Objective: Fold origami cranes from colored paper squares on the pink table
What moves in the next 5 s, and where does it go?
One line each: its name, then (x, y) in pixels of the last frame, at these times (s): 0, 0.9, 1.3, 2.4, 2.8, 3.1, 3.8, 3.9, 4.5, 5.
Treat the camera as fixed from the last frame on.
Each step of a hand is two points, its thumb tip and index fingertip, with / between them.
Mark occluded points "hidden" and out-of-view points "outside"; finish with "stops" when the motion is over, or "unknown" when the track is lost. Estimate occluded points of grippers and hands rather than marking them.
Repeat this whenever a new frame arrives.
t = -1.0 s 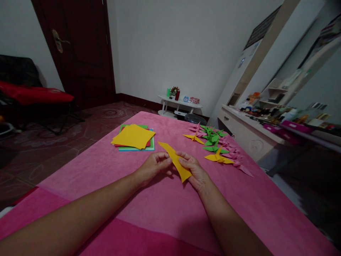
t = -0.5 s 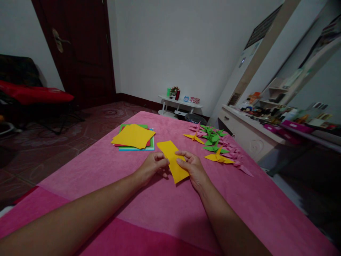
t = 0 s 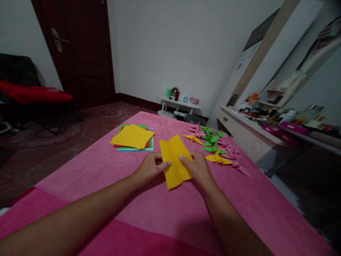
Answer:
yellow origami paper sheet: (175, 161) (178, 160) (175, 164) (173, 168) stops
left hand: (172, 163)/(174, 163) (156, 162)/(173, 150) (160, 170)/(172, 168) (164, 168)/(155, 172) (161, 168)/(154, 166) (160, 164)/(154, 165) (158, 161)/(153, 163) stops
right hand: (178, 157)/(178, 158) (189, 162)/(186, 157) (187, 163)/(183, 156) (184, 172)/(185, 176) (187, 170)/(190, 175) (188, 169)/(191, 175) stops

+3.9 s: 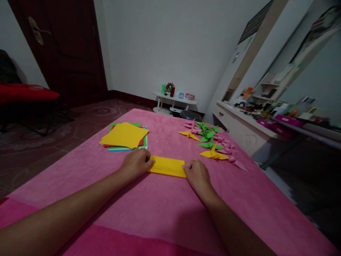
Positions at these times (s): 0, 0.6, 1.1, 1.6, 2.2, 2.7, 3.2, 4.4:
yellow origami paper sheet: (167, 167) (167, 166) (167, 166) (168, 165) (167, 166) (169, 154) (174, 149) (174, 146)
left hand: (152, 160)/(147, 162) (153, 159)/(148, 161) (154, 159)/(149, 161) (154, 160)/(149, 160) (156, 163)/(154, 156) (161, 146)/(156, 145) (165, 146)/(163, 142) (167, 143)/(167, 145)
right hand: (186, 166)/(188, 172) (186, 165)/(188, 170) (186, 165)/(188, 170) (186, 166)/(187, 170) (185, 167)/(184, 160) (182, 154)/(184, 152) (180, 146)/(183, 144) (180, 143)/(181, 137)

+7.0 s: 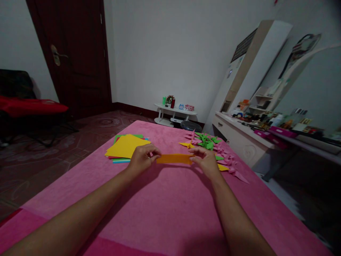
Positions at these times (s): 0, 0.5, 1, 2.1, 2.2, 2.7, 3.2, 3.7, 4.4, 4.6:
yellow origami paper sheet: (175, 159) (174, 167) (173, 167) (172, 166) (172, 167) (172, 166) (175, 170) (174, 177) stops
left hand: (159, 156)/(161, 156) (160, 170)/(161, 169) (160, 167)/(160, 162) (160, 166)/(159, 165) (160, 165)/(159, 165) (159, 164)/(159, 164) (159, 163)/(158, 166) (159, 167)/(156, 171) (158, 169)/(159, 168) (160, 168)/(164, 166)
right hand: (190, 158)/(190, 152) (188, 168)/(184, 167) (187, 170)/(184, 169) (186, 169)/(184, 169) (186, 169)/(185, 169) (188, 168)/(187, 166) (191, 165)/(191, 159) (188, 170)/(188, 164) (185, 173)/(185, 167) (185, 174)/(185, 168)

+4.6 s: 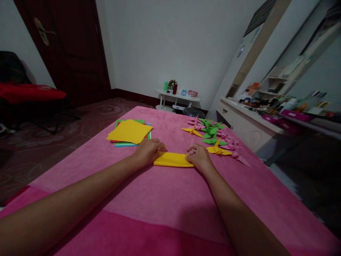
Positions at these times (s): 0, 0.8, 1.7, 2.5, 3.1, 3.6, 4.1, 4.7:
yellow origami paper sheet: (174, 160) (178, 160) (176, 160) (175, 161) (177, 162) (182, 144) (172, 133) (178, 137)
left hand: (162, 151)/(166, 149) (173, 162)/(171, 160) (169, 162)/(170, 161) (169, 170)/(171, 158) (172, 170)/(174, 158) (169, 149)/(161, 132) (180, 144)/(178, 148) (174, 143)/(172, 150)
right hand: (188, 157)/(187, 151) (188, 158)/(187, 152) (150, 170)/(165, 144) (166, 178)/(181, 155) (182, 159)/(182, 151) (189, 147)/(188, 146) (197, 137)/(188, 137) (184, 142)/(186, 151)

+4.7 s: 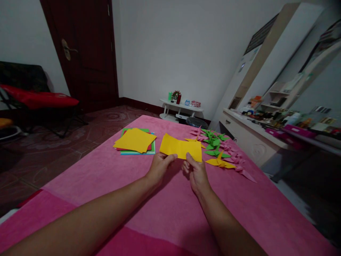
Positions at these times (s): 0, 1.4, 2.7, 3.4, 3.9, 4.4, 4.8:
yellow origami paper sheet: (181, 149) (183, 148) (181, 150) (183, 147) (181, 146) (178, 154) (173, 153)
left hand: (178, 155)/(175, 161) (178, 157)/(177, 163) (174, 153)/(168, 164) (169, 149)/(162, 162) (159, 143)/(169, 149) (164, 146)/(168, 146) (170, 152)/(162, 139)
right hand: (187, 154)/(189, 163) (187, 154)/(187, 163) (186, 155)/(186, 165) (197, 153)/(195, 163) (194, 155)/(191, 160) (193, 161)/(185, 153) (190, 163)/(183, 157)

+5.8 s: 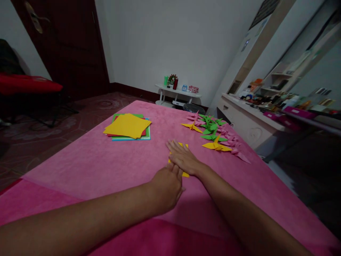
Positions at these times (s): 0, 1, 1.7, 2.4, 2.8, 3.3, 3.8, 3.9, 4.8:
yellow origami paper sheet: (180, 161) (181, 157) (179, 159) (178, 159) (175, 149) (175, 149) (170, 150) (172, 150) (178, 136)
left hand: (186, 189)/(184, 173) (182, 162)/(176, 170) (174, 162)/(171, 149) (173, 163)/(171, 149) (168, 138)/(166, 133) (163, 133)/(161, 134) (163, 132)/(162, 133) stops
right hand: (169, 156)/(167, 144) (184, 135)/(182, 134) (181, 154)/(181, 142) (181, 154)/(181, 143) (189, 140)/(186, 138) (192, 139)/(193, 139) (190, 137)/(187, 141) (186, 139)/(186, 137) (190, 133)/(195, 122)

